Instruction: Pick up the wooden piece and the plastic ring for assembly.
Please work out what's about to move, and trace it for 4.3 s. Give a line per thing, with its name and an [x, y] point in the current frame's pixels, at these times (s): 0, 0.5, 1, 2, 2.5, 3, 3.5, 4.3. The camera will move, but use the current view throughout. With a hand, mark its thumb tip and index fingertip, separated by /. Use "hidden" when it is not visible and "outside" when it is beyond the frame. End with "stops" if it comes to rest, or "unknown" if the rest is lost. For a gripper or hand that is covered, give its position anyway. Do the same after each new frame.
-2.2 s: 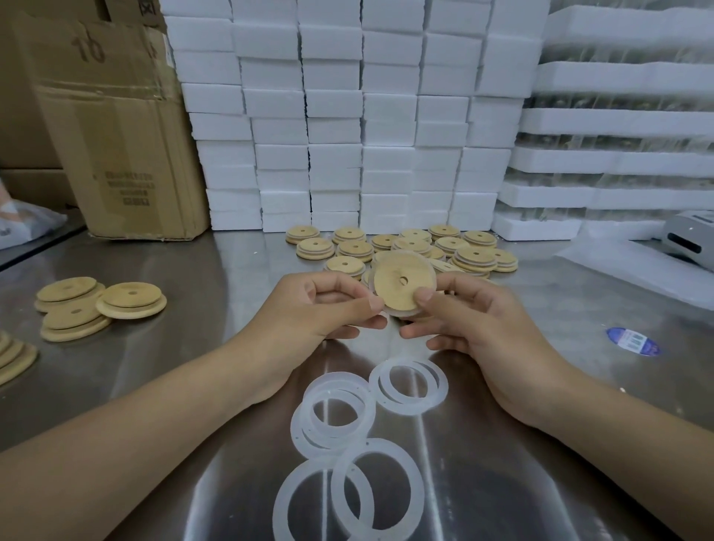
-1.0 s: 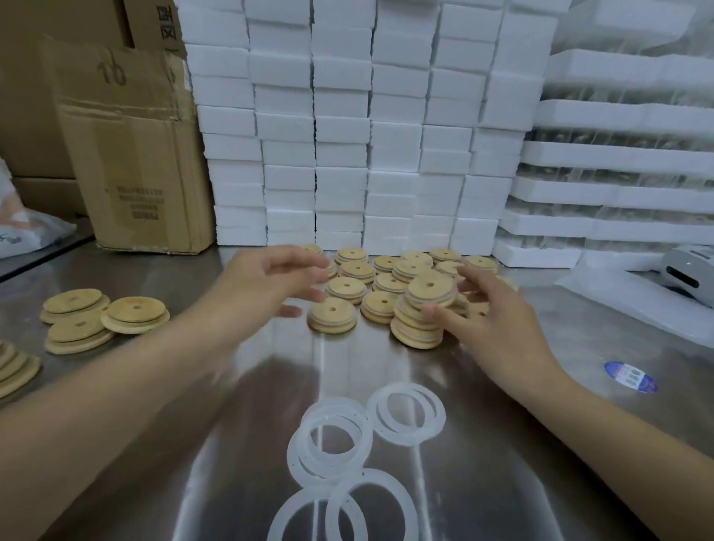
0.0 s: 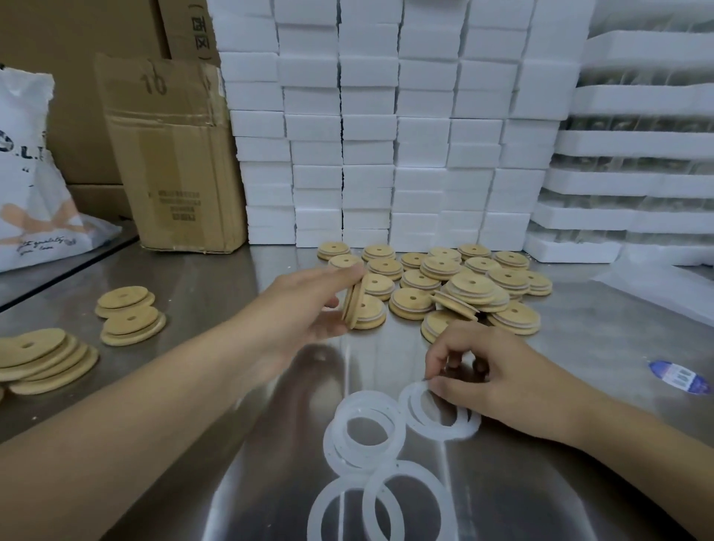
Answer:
round wooden lid: [354, 300] [389, 312] [410, 325] [438, 354] [438, 353] [441, 356] [442, 370] [416, 325]
translucent white plastic ring: [436, 407] [434, 414] [437, 372] [429, 355] [434, 351] [432, 348] [435, 363] [429, 334]
left hand: [367, 264]/[367, 276] [384, 292]/[396, 312] [392, 306]/[417, 291] [428, 372]/[434, 324] [423, 369]/[429, 319] [417, 372]/[431, 320] [420, 394]/[424, 336] [413, 346]/[420, 310]
right hand: [436, 382]/[438, 383] [425, 390]/[421, 383] [443, 341]/[434, 337] [438, 328]/[437, 317] [443, 325]/[443, 311] [450, 321]/[451, 307] [435, 324]/[454, 319] [455, 311]/[467, 303]

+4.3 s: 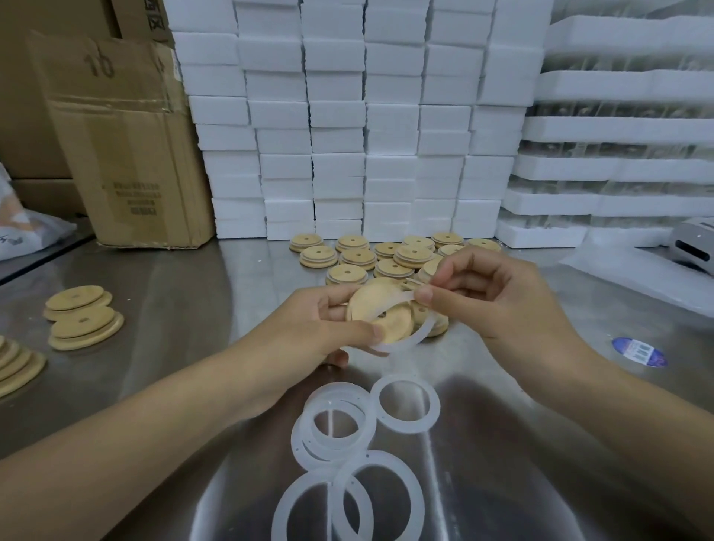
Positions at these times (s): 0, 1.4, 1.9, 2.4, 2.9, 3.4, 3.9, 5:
round wooden lid: [379, 311] [401, 343] [397, 342] [397, 341] [395, 342] [395, 344] [393, 342] [388, 316]
translucent white plastic ring: [399, 321] [402, 342] [397, 341] [398, 341] [395, 341] [395, 343] [393, 335] [388, 310]
left hand: [383, 334]/[390, 298] [387, 319]/[394, 313] [376, 314]/[376, 325] [375, 317]/[375, 327] [371, 316]/[372, 332] [369, 326]/[368, 329] [370, 340]/[367, 320] [364, 317]/[366, 292]
right hand: [423, 297]/[435, 288] [413, 307]/[413, 316] [410, 309]/[413, 318] [418, 313]/[417, 320] [417, 317]/[419, 328] [416, 320]/[420, 329] [425, 341]/[426, 343] [413, 339]/[419, 345]

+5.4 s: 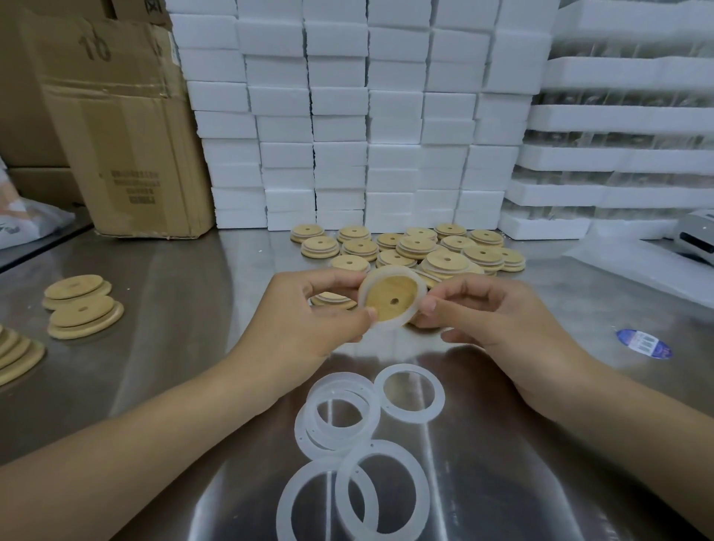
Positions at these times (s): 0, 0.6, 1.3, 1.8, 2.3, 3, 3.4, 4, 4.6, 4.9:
round wooden lid: [394, 299] [401, 307] [392, 293] [393, 290] [399, 291] [405, 285] [407, 283] [407, 289] [396, 300] [395, 309]
translucent white plastic ring: [392, 298] [402, 307] [392, 291] [393, 290] [398, 292] [404, 286] [406, 284] [404, 290] [395, 302] [400, 308]
left hand: [372, 313]/[374, 280] [381, 322]/[387, 295] [369, 300]/[374, 282] [372, 300]/[373, 282] [374, 300]/[377, 280] [383, 307]/[385, 316] [382, 307]/[382, 313] [385, 296]/[378, 275] [397, 334]/[387, 267] [404, 348]/[389, 295]
right hand: [423, 304]/[424, 304] [429, 296]/[430, 304] [421, 298]/[415, 304] [416, 311]/[409, 310] [418, 324]/[424, 327] [417, 307]/[422, 299] [421, 307]/[419, 304] [419, 304]/[400, 312] [407, 313]/[403, 270] [403, 334]/[405, 264]

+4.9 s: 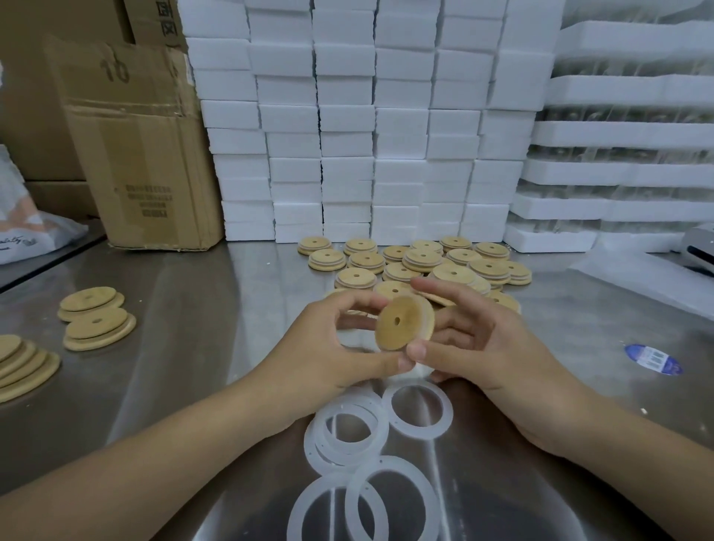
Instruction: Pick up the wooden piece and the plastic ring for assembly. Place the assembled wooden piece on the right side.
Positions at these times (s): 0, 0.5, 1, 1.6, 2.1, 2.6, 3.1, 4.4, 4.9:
round wooden lid: [403, 323] [390, 313] [350, 275] stops
round wooden lid: [99, 328] [99, 328] [99, 328] [99, 328] [99, 328] [379, 342] [359, 300] [419, 352] [415, 350]
translucent white plastic ring: [407, 323] [389, 313] [349, 277] [352, 282] stops
translucent white plastic ring: [417, 408] [417, 408] [417, 408] [417, 408] [417, 408] [418, 408] [415, 407] [417, 354] [413, 346]
left hand: [412, 363]/[396, 310] [404, 354]/[392, 303] [360, 298]/[337, 255] [199, 337]/[185, 293] [257, 362]/[270, 334] [385, 354]/[378, 313] [367, 323]/[362, 274] [402, 324]/[417, 312] [396, 339]/[420, 313]
right hand: [411, 349]/[413, 279] [409, 341]/[393, 303] [402, 360]/[389, 338] [398, 373]/[391, 367] [391, 378]/[387, 372] [409, 386]/[392, 378] [405, 374]/[403, 383] [418, 324]/[415, 313] [423, 317]/[424, 311]

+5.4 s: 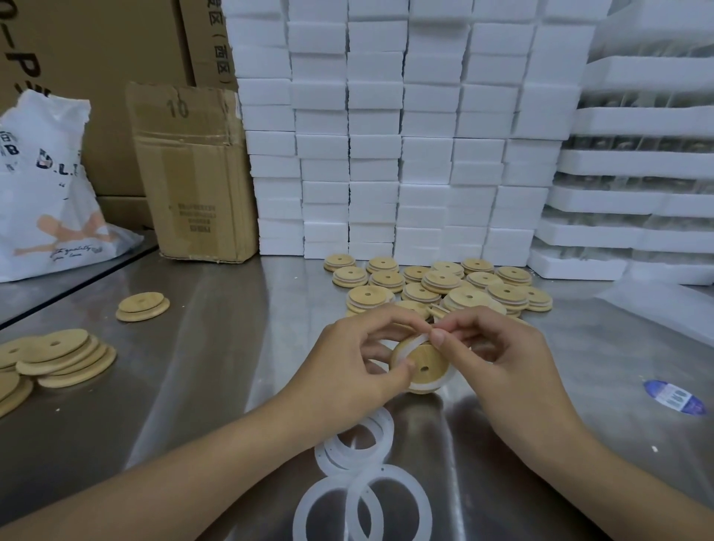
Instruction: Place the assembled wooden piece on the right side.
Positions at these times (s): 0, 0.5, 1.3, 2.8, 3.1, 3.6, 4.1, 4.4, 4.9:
round wooden lid: [422, 366] [422, 361] [407, 344] [423, 331] [425, 329] [425, 328] [426, 329] [430, 327] [424, 326]
translucent white plastic ring: [425, 363] [423, 363] [407, 342] [423, 333] [424, 329] [424, 328] [426, 328] [430, 326] [423, 328]
left hand: [411, 358]/[424, 323] [409, 341]/[424, 328] [389, 331]/[396, 306] [393, 329]/[394, 334] [393, 336]/[394, 341] [394, 337]/[392, 345] [405, 349]/[396, 356] [404, 352]/[398, 360] [400, 332]/[393, 335]
right hand: [434, 335]/[434, 333] [440, 339]/[437, 340] [432, 350]/[438, 363] [433, 342]/[426, 329] [440, 338]/[430, 322] [436, 342]/[430, 327] [435, 341]/[438, 334] [441, 338]/[440, 326] [449, 327]/[427, 336]

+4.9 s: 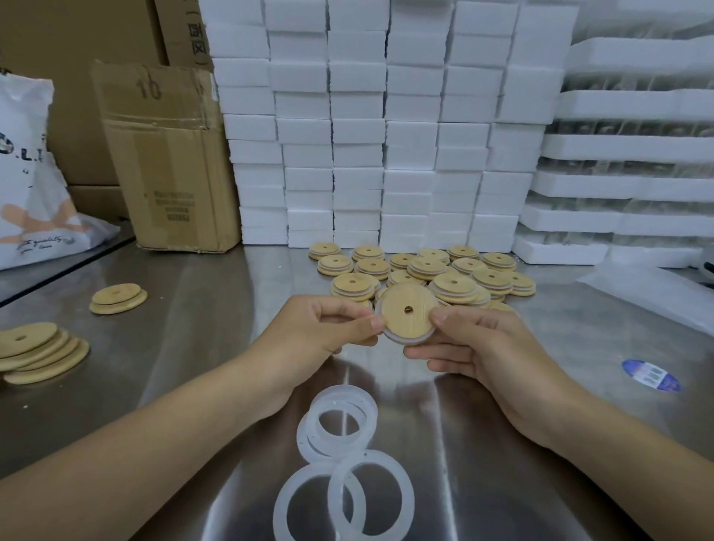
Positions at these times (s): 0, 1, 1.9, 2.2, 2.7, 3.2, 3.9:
round wooden lid: [407, 311] [405, 326] [396, 323] [392, 327] [389, 325] [392, 328] [385, 324]
translucent white plastic ring: [406, 313] [406, 325] [403, 318] [403, 320] [403, 319] [403, 321] [389, 313]
left hand: [383, 317]/[377, 321] [418, 347]/[410, 288] [416, 354]/[399, 279] [409, 353]/[394, 285] [407, 354]/[394, 288] [411, 348]/[400, 288] [377, 286]/[395, 293]
right hand: [432, 312]/[411, 322] [421, 318]/[399, 296] [413, 325]/[391, 310] [423, 326]/[418, 324] [418, 321]/[423, 331] [417, 331]/[424, 341] [412, 332]/[407, 309]

